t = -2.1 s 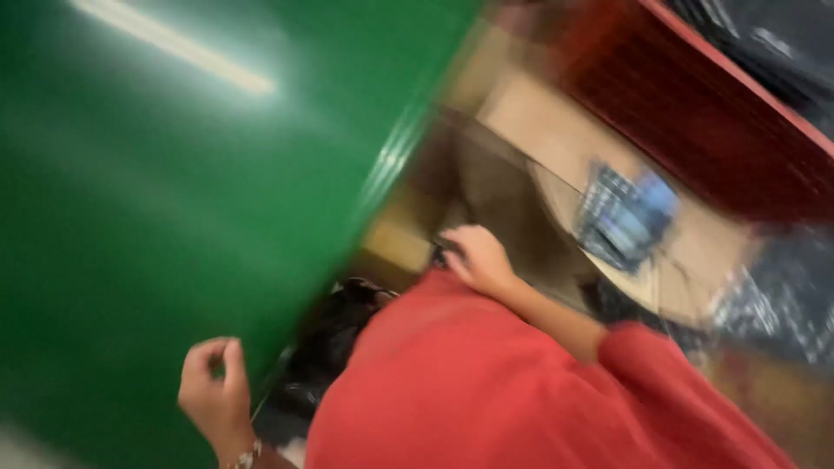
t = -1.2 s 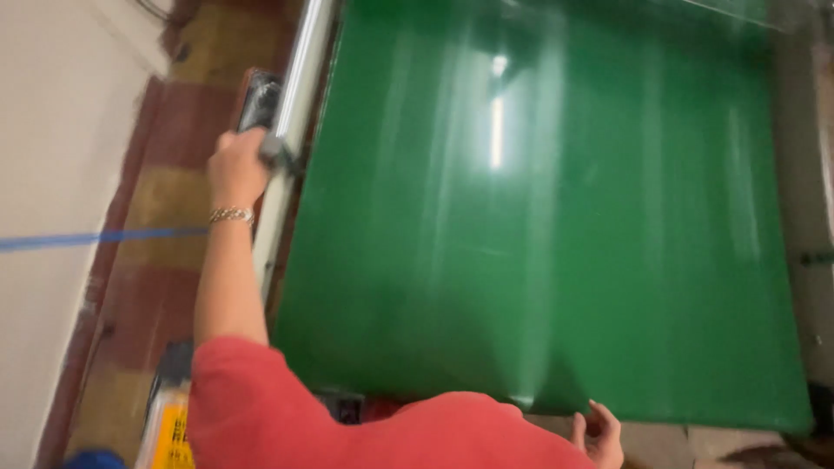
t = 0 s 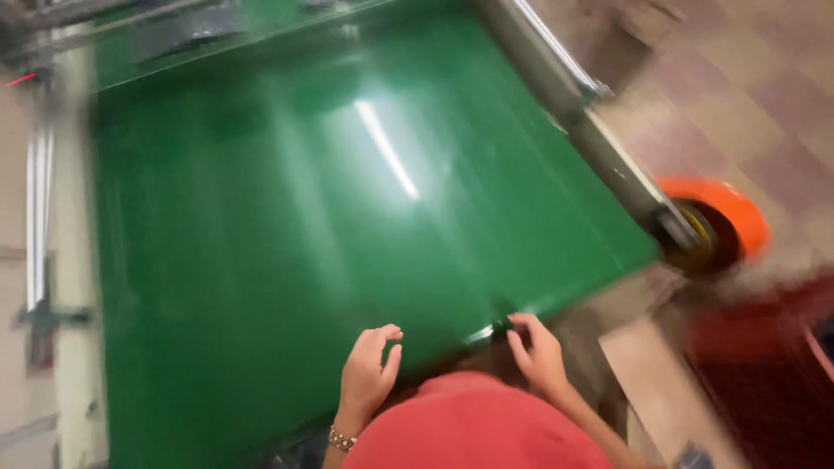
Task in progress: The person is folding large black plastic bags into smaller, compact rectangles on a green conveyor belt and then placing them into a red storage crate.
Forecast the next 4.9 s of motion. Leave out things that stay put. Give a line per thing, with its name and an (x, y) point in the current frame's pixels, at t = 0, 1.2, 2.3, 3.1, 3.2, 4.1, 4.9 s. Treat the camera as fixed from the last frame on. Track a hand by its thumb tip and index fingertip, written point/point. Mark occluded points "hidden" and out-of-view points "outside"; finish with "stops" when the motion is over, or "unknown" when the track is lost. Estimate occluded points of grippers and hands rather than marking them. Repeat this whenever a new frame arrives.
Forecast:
left hand: (396, 348)/(399, 332) (482, 285)/(487, 285) (485, 293)/(489, 292) (494, 292)/(498, 292) (495, 292)/(499, 291) (481, 298)/(484, 295) (446, 315)/(437, 297)
right hand: (512, 335)/(512, 321) (726, 339)/(730, 309) (722, 366)/(721, 354) (716, 365)/(713, 354) (716, 367)/(714, 357) (612, 297)/(612, 290) (581, 298)/(576, 291)

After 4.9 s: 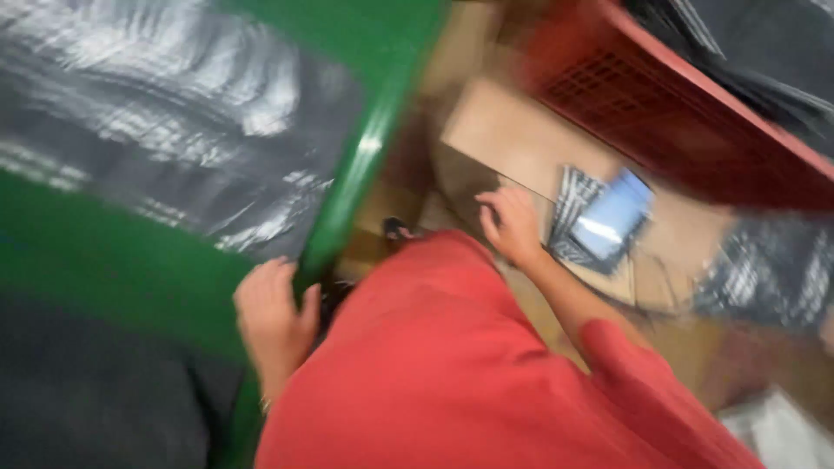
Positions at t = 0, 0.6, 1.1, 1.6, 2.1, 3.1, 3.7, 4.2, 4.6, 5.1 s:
black plastic bag: (163, 117) (163, 117) (159, 98) (164, 136) (143, 139) (56, 102) (110, 68) (90, 50) (82, 89) (17, 74)
left hand: (314, 285)/(291, 268) (320, 269)/(287, 236) (309, 260)/(286, 243) (317, 250)/(262, 232) (319, 232)/(264, 224) (136, 92)/(170, 32) outside outside (171, 62)/(107, 26) (13, 103)/(87, 76)
right hand: (486, 208)/(479, 201) (627, 226)/(630, 204) (343, 89)/(348, 60) (307, 109)/(337, 76) (269, 89)/(274, 68) (241, 157)/(197, 151) (288, 74)/(270, 35) (278, 77)/(291, 42) (283, 94)/(296, 71) outside

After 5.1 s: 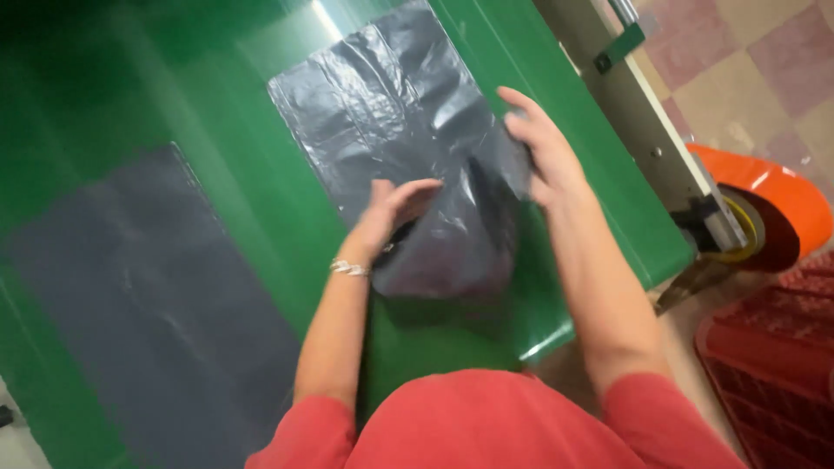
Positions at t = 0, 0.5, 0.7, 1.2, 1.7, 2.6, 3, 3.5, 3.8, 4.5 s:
black plastic bag: (410, 163) (368, 114) (370, 112) (378, 117) (385, 112) (397, 154) (404, 151) (445, 181) (445, 185) (454, 209)
black plastic bag: (150, 319) (150, 319) (150, 319) (150, 319) (150, 319) (150, 319) (150, 319) (150, 319) (150, 319) (168, 363)
left hand: (388, 174)/(436, 178) (350, 188)/(342, 188) (349, 181)/(343, 190) (344, 186)/(317, 189) (392, 184)/(372, 149) (286, 169)/(316, 163) (381, 216)/(371, 224) (405, 181)/(408, 188) (411, 195)/(382, 180) (272, 414)/(222, 384)
right hand: (507, 124)/(505, 94) (429, 55)/(444, 23) (409, 63)/(414, 38) (428, 22)/outside (424, 38)/outside (484, 132)/(467, 134) (418, 224)/(384, 187) (474, 208)/(465, 205) (493, 218)/(492, 206) (183, 163)/(179, 112)

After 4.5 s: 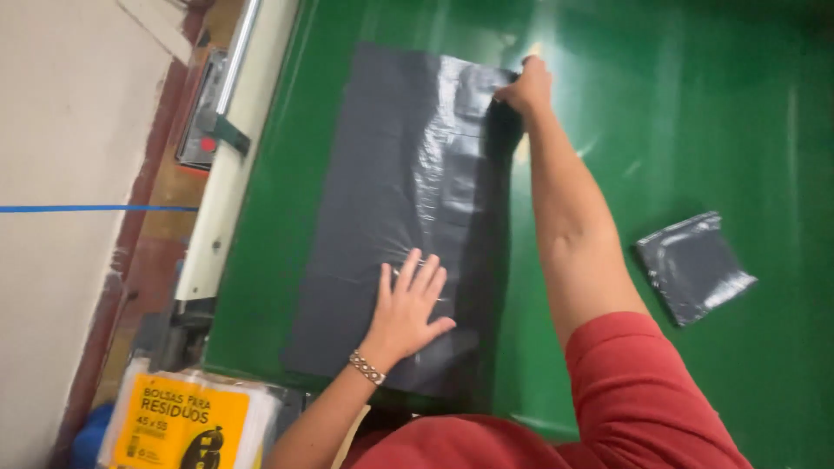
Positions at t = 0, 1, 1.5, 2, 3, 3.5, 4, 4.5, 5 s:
black plastic bag: (410, 221) (405, 291) (402, 288) (396, 299) (399, 302) (391, 337) (393, 345) (427, 280) (380, 317)
left hand: (454, 324)/(443, 271) (341, 205)/(350, 206) (336, 300)/(314, 244) (413, 403)/(431, 343) (369, 288)/(404, 297) (315, 299)/(320, 279) (336, 357)/(335, 342) (314, 268)/(319, 284) (400, 393)/(419, 382)
right hand: (493, 95)/(525, 62) (490, 378)/(472, 374) (486, 381)/(465, 373) (476, 390)/(464, 372) (489, 301)/(490, 301) (452, 397)/(456, 397) (463, 388)/(470, 363) (515, 368)/(505, 373) (434, 409)/(424, 389)

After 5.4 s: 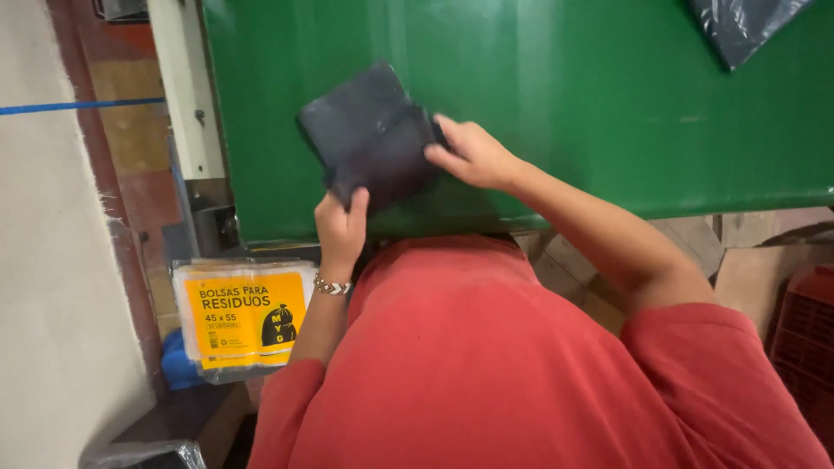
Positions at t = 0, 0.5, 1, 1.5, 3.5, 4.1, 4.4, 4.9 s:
black plastic bag: (745, 23) (745, 23) outside (766, 74) hidden hidden hidden hidden
black plastic bag: (374, 137) (373, 132) (585, 49) (653, 157) hidden hidden hidden hidden
black plastic bag: hidden hidden hidden outside outside (467, 117) (433, 99) (458, 92)
left hand: (359, 190)/(359, 185) (344, 137)/(316, 148) (540, 84)/(535, 70) (634, 90)/(630, 68) (752, 430)/(765, 409) (444, 130)/(400, 112) (428, 126)/(408, 119) (452, 232)/(447, 214)
right hand: (426, 155)/(431, 126) (707, 30)/(729, 36) (722, 17)/(761, 38) (674, 105)/(688, 99) unknown

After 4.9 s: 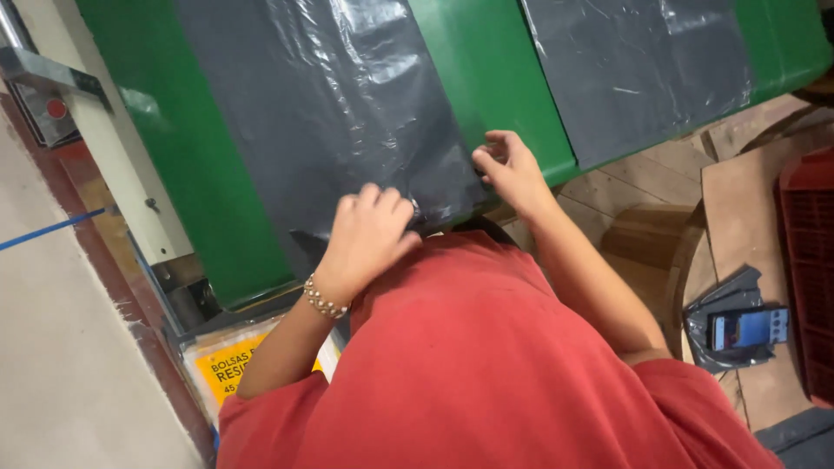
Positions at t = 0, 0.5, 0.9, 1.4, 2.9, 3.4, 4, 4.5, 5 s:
black plastic bag: (332, 98) (323, 122) (312, 131) (307, 87) outside outside outside (349, 43) (350, 87)
left hand: (410, 232)/(398, 216) (416, 193)/(395, 142) (412, 227)/(386, 161) (287, 234)/(295, 215) outside (219, 3)/outside (261, 74)/(243, 56) (276, 69)/(317, 108) (296, 90)/(281, 89)
right hand: (472, 154)/(486, 138) (427, 153)/(463, 140) (423, 170)/(441, 169) (441, 153)/(457, 100) outside outside outside (383, 139)/(356, 129) (465, 110)/(460, 98)

